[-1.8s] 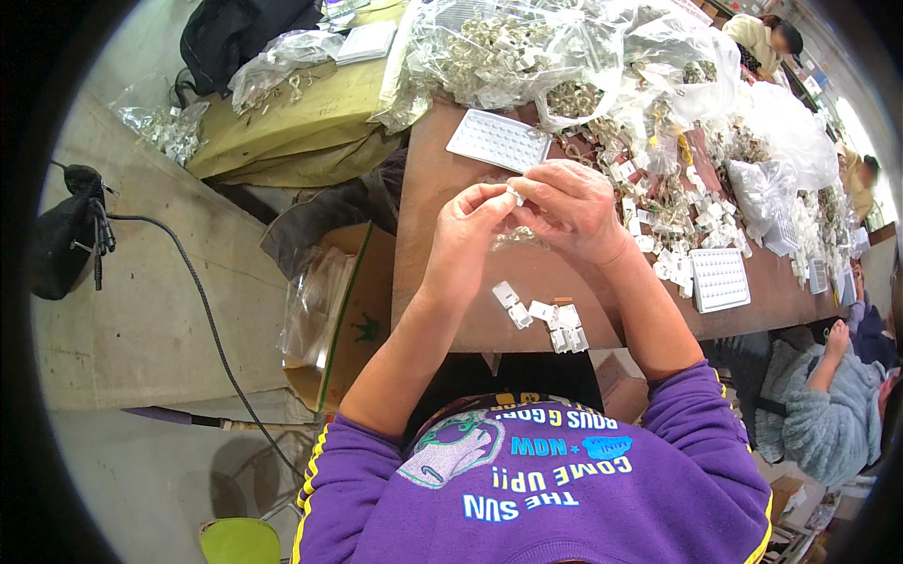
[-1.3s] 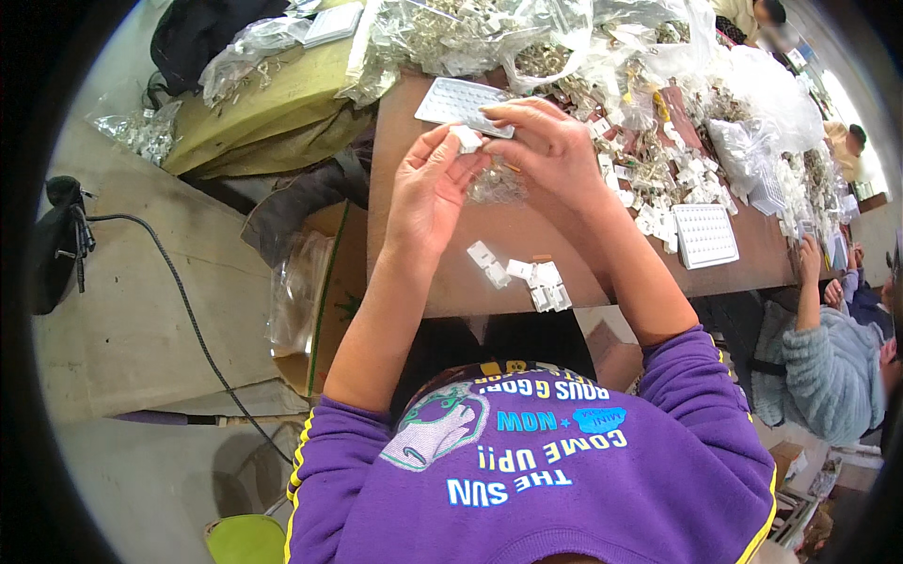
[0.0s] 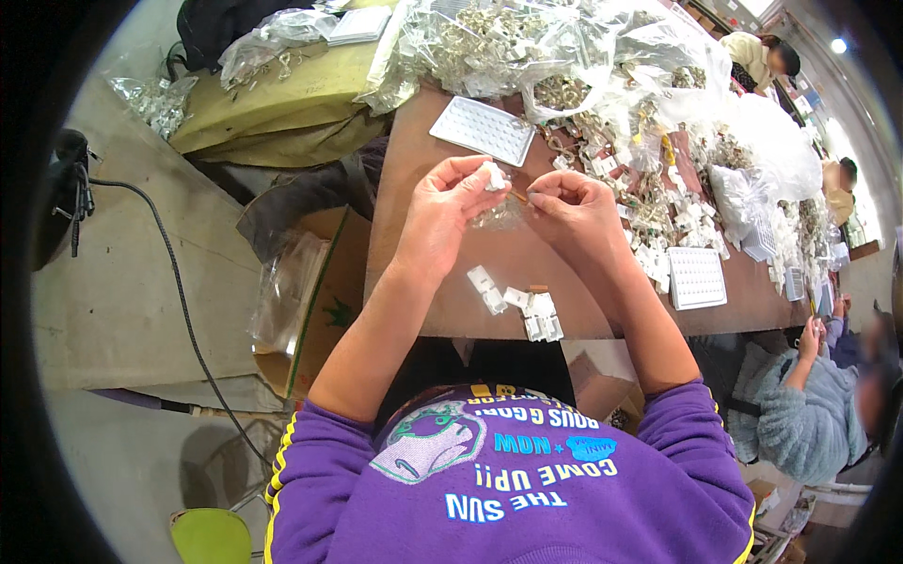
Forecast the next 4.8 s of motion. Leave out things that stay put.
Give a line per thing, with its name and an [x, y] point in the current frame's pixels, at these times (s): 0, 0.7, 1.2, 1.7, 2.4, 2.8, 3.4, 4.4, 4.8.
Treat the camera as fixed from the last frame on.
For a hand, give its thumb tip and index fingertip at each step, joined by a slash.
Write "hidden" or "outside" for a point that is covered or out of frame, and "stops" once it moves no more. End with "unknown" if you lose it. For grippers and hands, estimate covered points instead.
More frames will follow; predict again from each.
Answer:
small white plastic piece: [494, 176] [498, 192] [501, 196] [501, 198] [500, 198] [503, 191] [502, 189] [512, 198] [512, 206]
left hand: [482, 170]/[488, 164] [486, 180]/[496, 178] [489, 183]/[499, 182] [488, 184]/[500, 185] [487, 185]/[497, 184] [489, 179]/[503, 177] [488, 179]/[499, 174] [501, 187]/[510, 184] [504, 193]/[511, 189]
right hand: [534, 198]/[531, 197] [542, 186]/[536, 192] [547, 180]/[540, 184] [549, 177]/[542, 176] [542, 177]/[537, 166] [535, 182]/[530, 172] [536, 192]/[531, 181] [527, 193]/[529, 190] [521, 199]/[526, 197]

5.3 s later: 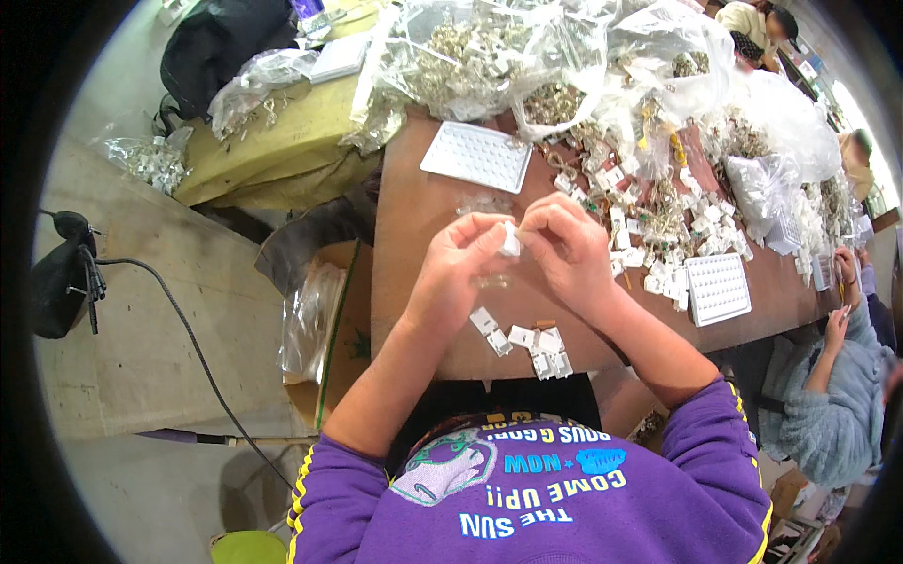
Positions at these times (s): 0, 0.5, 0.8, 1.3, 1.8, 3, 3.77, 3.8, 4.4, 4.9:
small white plastic piece: [509, 241] [510, 243] [486, 217] hidden hidden hidden hidden hidden hidden hidden
white plastic grid tray: [477, 157] [477, 157] [477, 157] [477, 157] [477, 157] [493, 134] [715, 280] [713, 278] [706, 285] [720, 286]
bunch of white plastic tags: [531, 344] [531, 344] [531, 344] [531, 344] [572, 341] [564, 252] stops
left hand: [498, 229]/[509, 227] [498, 231]/[511, 226] [489, 221]/[478, 204] [427, 186]/[401, 145] [556, 363]/[585, 336] [438, 303]/[435, 285] [437, 302]/[436, 287] [437, 303]/[437, 288] [441, 306]/[441, 293] [443, 309]/[442, 297]
right hand: [524, 234]/[531, 231] [524, 234]/[530, 235] [551, 208]/[556, 194] [593, 173]/[593, 161] [609, 163]/[605, 153] [509, 124]/[509, 122] [738, 303]/[735, 297] [735, 303]/[732, 298] [699, 294]/[705, 259] [682, 289]/[686, 258]

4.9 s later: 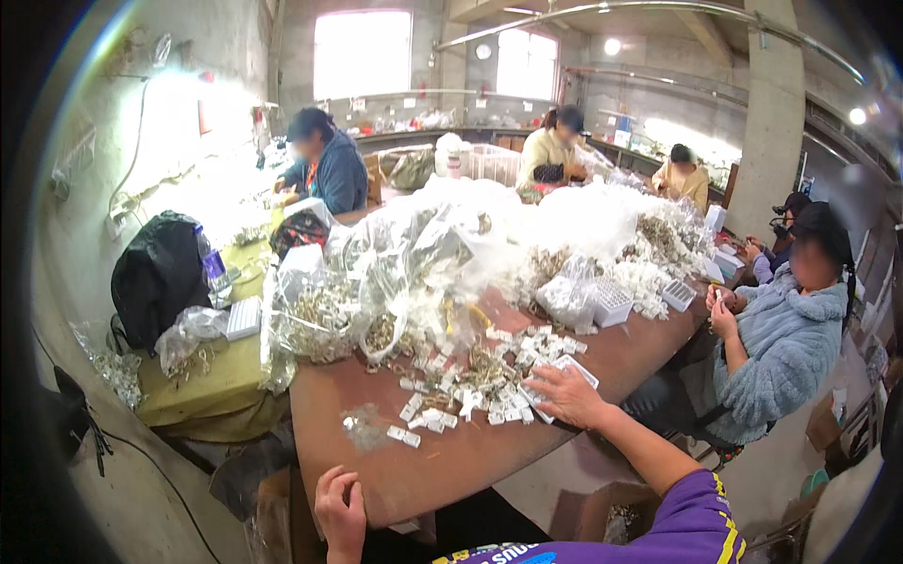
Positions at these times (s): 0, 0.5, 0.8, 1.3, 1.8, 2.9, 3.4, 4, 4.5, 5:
clear zip bag of small parts: [313, 321] [313, 321] [313, 321] [313, 321] [313, 321] [337, 326] [319, 309] [309, 355] [316, 372] [312, 365]
left hand: [357, 487]/[353, 479] [357, 488]/[353, 479] [357, 488]/[352, 479] [361, 487]/[357, 478] [363, 487]/[358, 478] [296, 313]/[298, 314] [246, 274]/[248, 266] [219, 346]/[233, 332] [230, 355]/[247, 340] [243, 423]/[249, 419]
right hand: [538, 406]/[528, 384] [514, 406]/[508, 384] [472, 437]/[460, 421] [417, 450]/[406, 440] [391, 423]/[384, 413] [370, 283]/[373, 283] [379, 208]/[374, 204] [349, 236]/[335, 228] [348, 289]/[343, 224] [311, 307]/[313, 301]

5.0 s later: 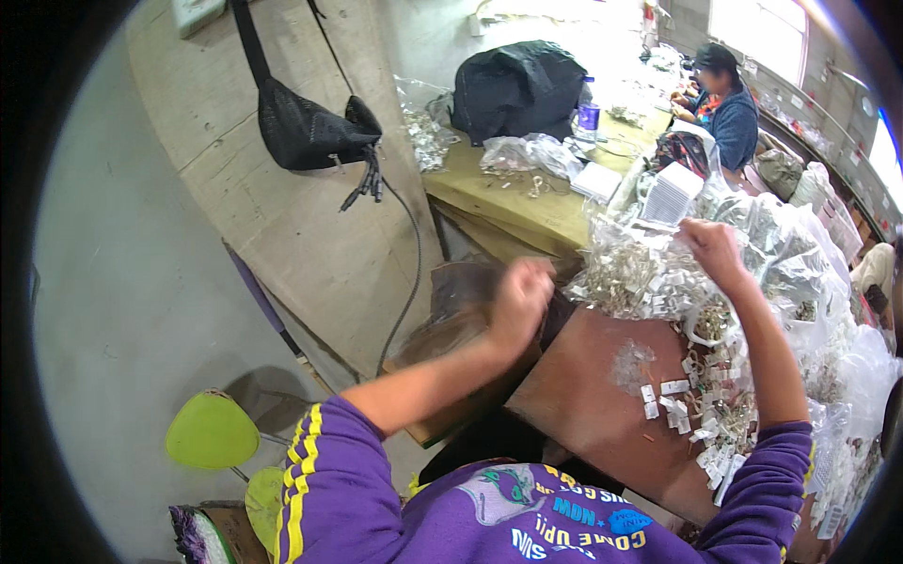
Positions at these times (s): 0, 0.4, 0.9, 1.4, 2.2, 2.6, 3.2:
clear zip bag of small parts: [631, 272] [646, 213] [470, 102] [454, 110] stops
black waist bag: [310, 134] [310, 134] [310, 134] [310, 134] [310, 134] [317, 146] [298, 117]
left hand: [551, 272]/[557, 273] [604, 419]/[588, 416] [595, 426]/[589, 426] [628, 310]/[623, 312] outside outside unknown
right hand: [679, 235]/[683, 230] [645, 99]/[659, 111] [467, 37]/[472, 34] [560, 116]/[555, 112] [643, 74]/[627, 67] [656, 170]/[638, 164] [744, 302]/[737, 296]

